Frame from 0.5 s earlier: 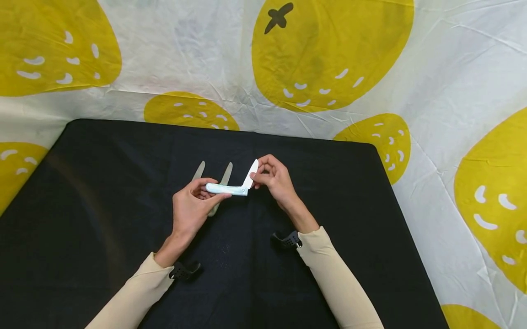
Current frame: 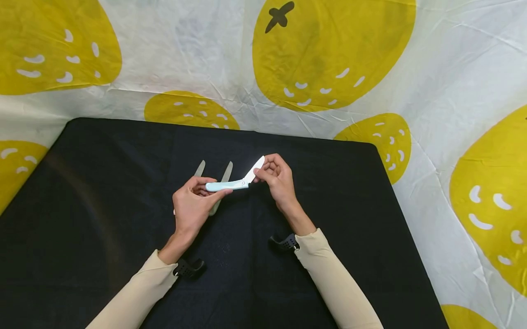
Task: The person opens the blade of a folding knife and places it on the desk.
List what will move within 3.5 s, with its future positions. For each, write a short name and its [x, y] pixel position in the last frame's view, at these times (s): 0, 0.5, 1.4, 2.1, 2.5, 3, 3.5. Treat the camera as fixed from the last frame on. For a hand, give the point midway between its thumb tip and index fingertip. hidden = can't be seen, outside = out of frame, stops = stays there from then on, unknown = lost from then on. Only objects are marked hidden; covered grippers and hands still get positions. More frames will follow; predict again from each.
light blue folding knife: [239, 185] [241, 182] [242, 180] [248, 183] [248, 184] [249, 187] [249, 190]
left hand: [226, 187] [230, 188] [233, 193] [241, 202] [243, 204] [245, 207] [246, 211]
right hand: [263, 168] [266, 165] [266, 165] [266, 158] [264, 158] [262, 163] [261, 168]

